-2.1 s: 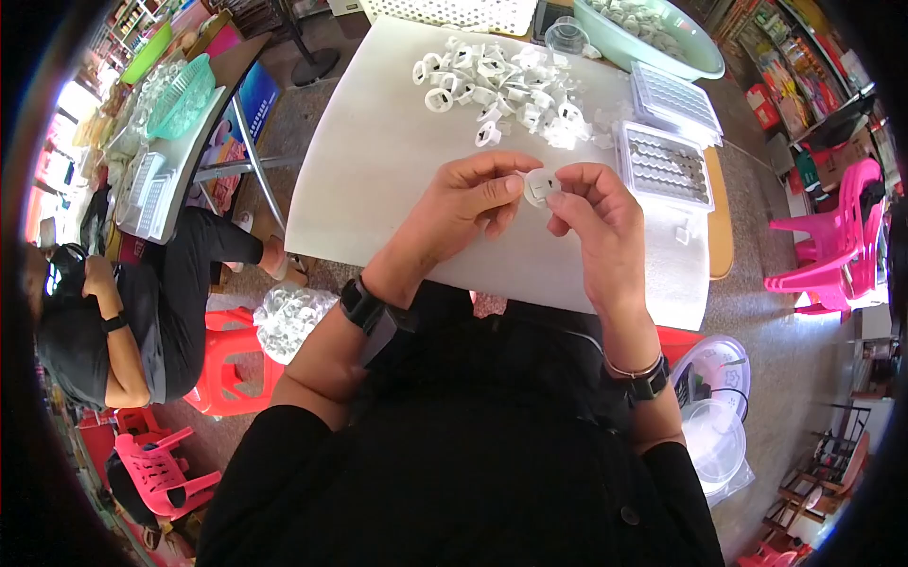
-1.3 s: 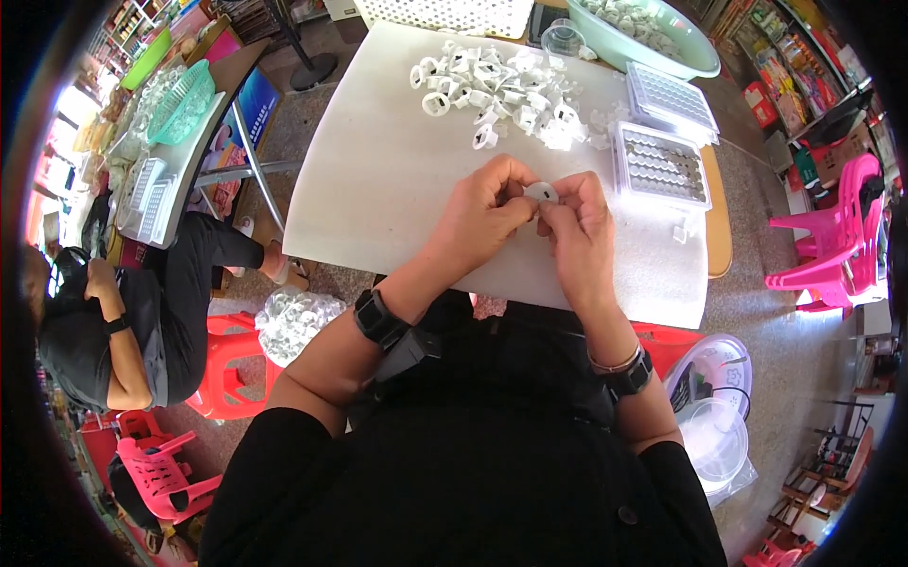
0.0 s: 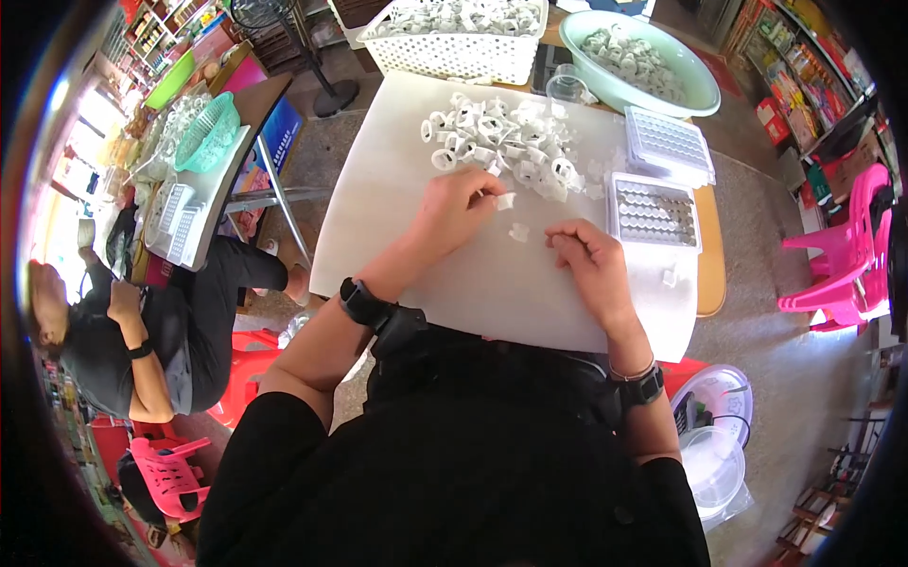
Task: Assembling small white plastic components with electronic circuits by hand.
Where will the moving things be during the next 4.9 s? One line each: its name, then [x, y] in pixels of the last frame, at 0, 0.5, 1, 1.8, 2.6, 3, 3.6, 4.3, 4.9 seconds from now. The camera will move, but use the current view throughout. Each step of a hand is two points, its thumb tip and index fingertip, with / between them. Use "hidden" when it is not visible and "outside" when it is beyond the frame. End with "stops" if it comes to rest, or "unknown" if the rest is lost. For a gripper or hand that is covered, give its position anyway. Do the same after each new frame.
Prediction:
white plastic LED ring: [504, 201] [523, 233] [546, 225] hidden [556, 195] [554, 200] [560, 201] [564, 196] [563, 194]
left hand: [494, 200]/[494, 190] [515, 230]/[521, 216] [524, 207]/[530, 195] [543, 222]/[555, 209] [549, 202]/[561, 191] [548, 206]/[556, 192] [557, 207]/[563, 193] [566, 206]/[572, 194] [561, 208]/[565, 190]
right hand: [556, 241]/[550, 233] [560, 233]/[553, 221] [558, 233]/[555, 217] [569, 227]/[563, 224] [580, 221]/[574, 211] [573, 222]/[565, 213] [575, 217]/[569, 208] [583, 223]/[576, 216] [585, 228]/[580, 219]

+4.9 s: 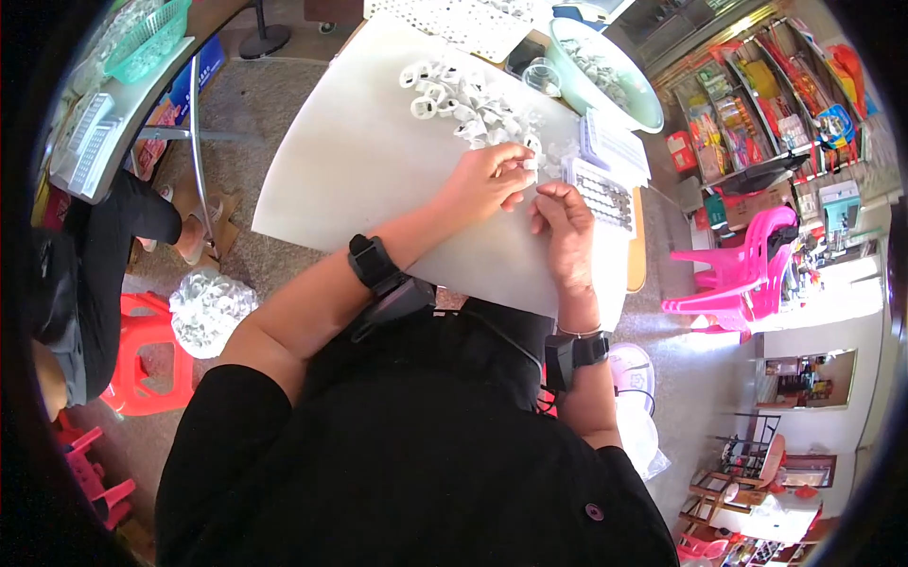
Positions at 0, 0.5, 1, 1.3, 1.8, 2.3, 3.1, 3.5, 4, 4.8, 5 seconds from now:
white plastic LED ring: [531, 166] [526, 164] [564, 177] [560, 171] [567, 174] [567, 193] [567, 195] [569, 202] [567, 193] stops
left hand: [530, 177]/[529, 163] [526, 176]/[525, 162] [562, 173]/[559, 177] [556, 172]/[561, 179] [558, 170]/[575, 174] [564, 186]/[577, 186] [561, 188]/[569, 192] [562, 194]/[570, 200] [563, 183]/[570, 192] [561, 173]/[568, 181] [559, 177]/[567, 184]
right hand: [543, 200]/[539, 191] [530, 202]/[526, 196] [607, 194]/[606, 186] [583, 184]/[583, 179] [581, 180]/[585, 171] [570, 200]/[577, 191] [573, 202]/[581, 195] [575, 208]/[581, 203] [579, 212]/[579, 195] [630, 219]/[630, 213] [624, 201]/[623, 197]

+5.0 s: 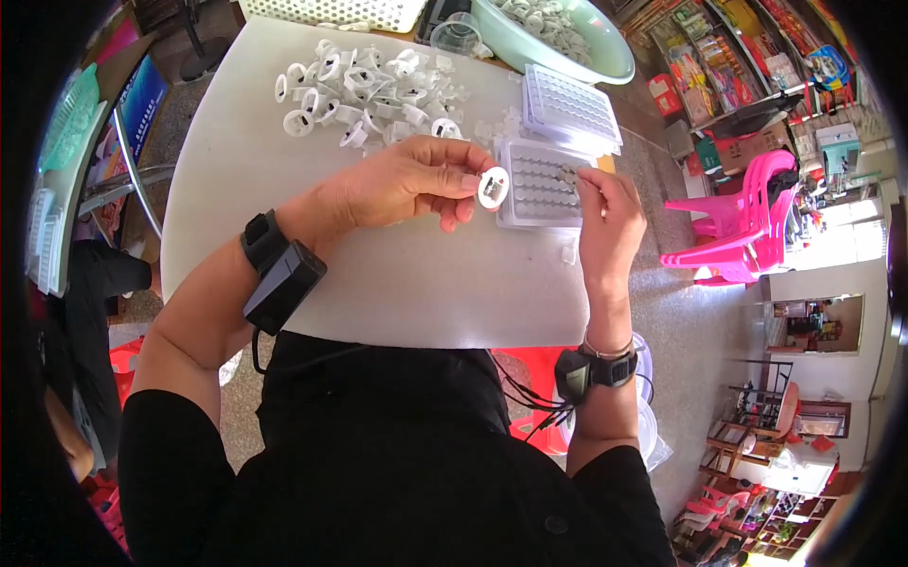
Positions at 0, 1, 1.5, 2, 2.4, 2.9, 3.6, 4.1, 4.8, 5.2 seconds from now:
white plastic LED ring: [492, 187] [500, 184] [498, 195] [491, 207] [491, 219] [494, 200] [491, 204] [499, 192] [454, 78] [459, 88]
left hand: [479, 178]/[498, 181] [483, 179]/[501, 178] [485, 193]/[504, 191] [482, 207]/[510, 192] [483, 222]/[505, 209] [482, 197]/[503, 191] [482, 193]/[499, 192] [485, 187]/[508, 178] [432, 78]/[450, 94] [436, 87]/[453, 98]
right hand: [588, 183]/[586, 178] [515, 197]/[520, 190] [511, 201]/[513, 182] [502, 215]/[500, 195] [503, 221]/[502, 206] [490, 233]/[507, 202] [497, 228]/[516, 206] [519, 201]/[516, 193] [404, 212]/[400, 196] [469, 264]/[467, 242]

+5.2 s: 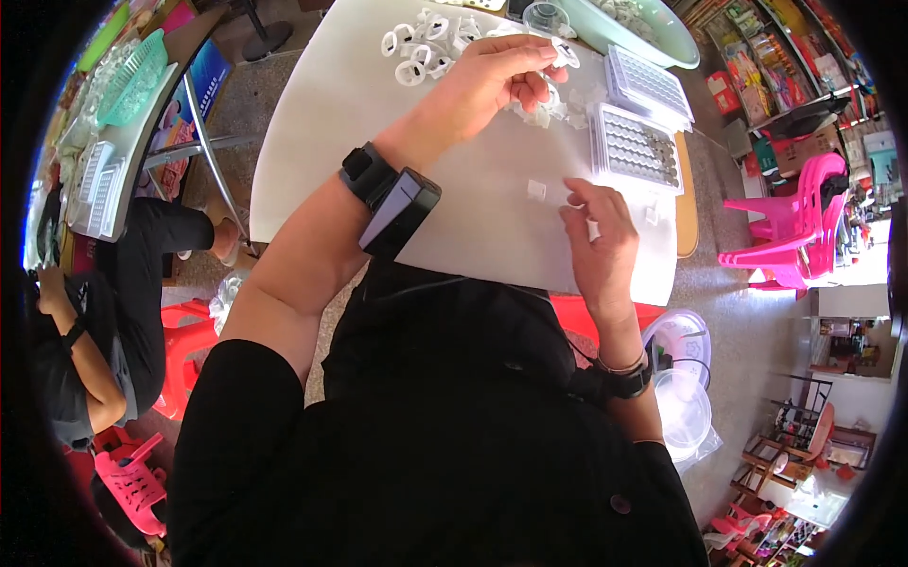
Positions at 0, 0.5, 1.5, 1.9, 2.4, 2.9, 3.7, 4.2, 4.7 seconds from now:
white plastic LED ring: [563, 54] [577, 90] [590, 147] [594, 144] [587, 146] [590, 145] [586, 149] [656, 32] hidden
small clear plastic cover: [536, 189] [575, 190] [596, 151] [597, 147] hidden hidden hidden hidden hidden
left hand: [545, 51]/[558, 63] [559, 86]/[581, 93] [578, 143]/[595, 144] [580, 131]/[589, 134] [579, 146]/[585, 137] [579, 147]/[588, 134] [577, 153]/[586, 142] [534, 70]/[542, 74] [523, 49]/[530, 53]
right hand: [566, 214]/[566, 192] [580, 194]/[581, 186] [608, 163]/[611, 146] [608, 160]/[610, 144] [593, 159]/[601, 148] [602, 154]/[600, 145] [604, 159]/[605, 148] [663, 37]/[662, 30] [558, 91]/[554, 81]

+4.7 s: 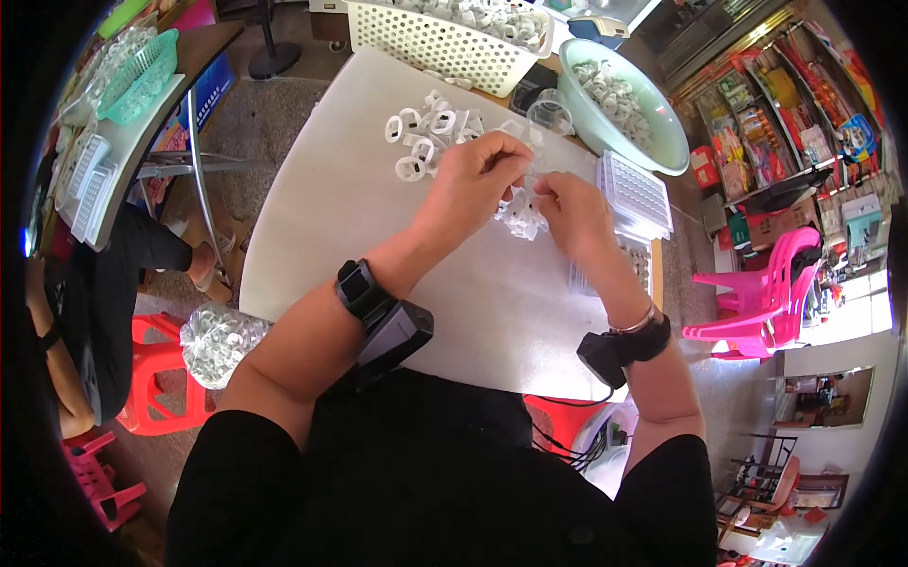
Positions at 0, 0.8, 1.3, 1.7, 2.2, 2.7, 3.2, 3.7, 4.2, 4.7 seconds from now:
white plastic LED ring: hidden [560, 236] [553, 258] [554, 235] [554, 238] [567, 255] [565, 270] [562, 282] [562, 265] [564, 267]
left hand: [522, 160]/[527, 162] [558, 218]/[556, 226] [551, 238]/[554, 246] [544, 216]/[559, 221] [547, 220]/[564, 229] [559, 247]/[575, 244] [562, 255]/[572, 255] [564, 270]/[569, 273] [558, 252]/[569, 256] [563, 256]/[573, 261]
right hand: [547, 196]/[544, 184] [574, 252]/[574, 236] [577, 273]/[584, 255] [634, 281]/[640, 268] [629, 287]/[631, 277] [614, 283]/[617, 280] [575, 284]/[583, 282] [568, 285]/[581, 279] [630, 279]/[634, 274] [604, 275]/[609, 271]

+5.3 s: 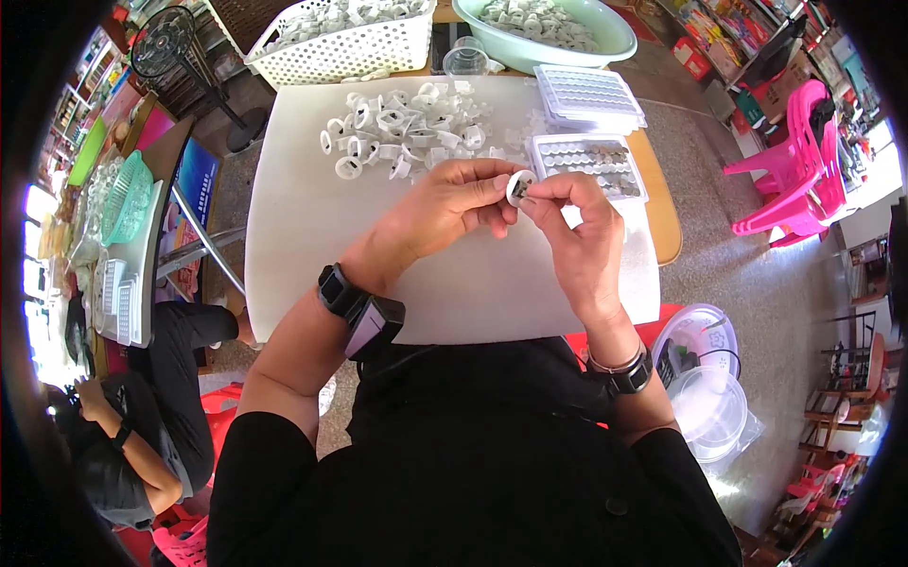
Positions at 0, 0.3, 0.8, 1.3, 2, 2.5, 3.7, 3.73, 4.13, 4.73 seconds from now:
white plastic LED ring: [521, 189] [523, 190] [527, 203] [523, 216] [522, 189] [524, 199] [437, 101] [434, 103] [443, 108] [456, 115]
white plastic LED ring: hidden hidden hidden hidden hidden hidden hidden hidden [479, 198] [469, 216]
left hand: [506, 177]/[530, 178] [507, 178]/[531, 179] [516, 193]/[536, 192] [517, 203]/[540, 185] [510, 180]/[532, 180] [518, 186]/[535, 189] [413, 107]/[436, 104] [414, 107]/[437, 105] [427, 108]/[449, 111] [440, 114]/[460, 119]
right hand: [531, 203]/[539, 199] [539, 199]/[543, 195] [533, 212]/[545, 200] [532, 222]/[535, 205] [532, 214]/[550, 181] [522, 218]/[529, 201] [479, 178]/[469, 153] [477, 178]/[465, 151] [516, 223]/[508, 190] [507, 213]/[508, 205]

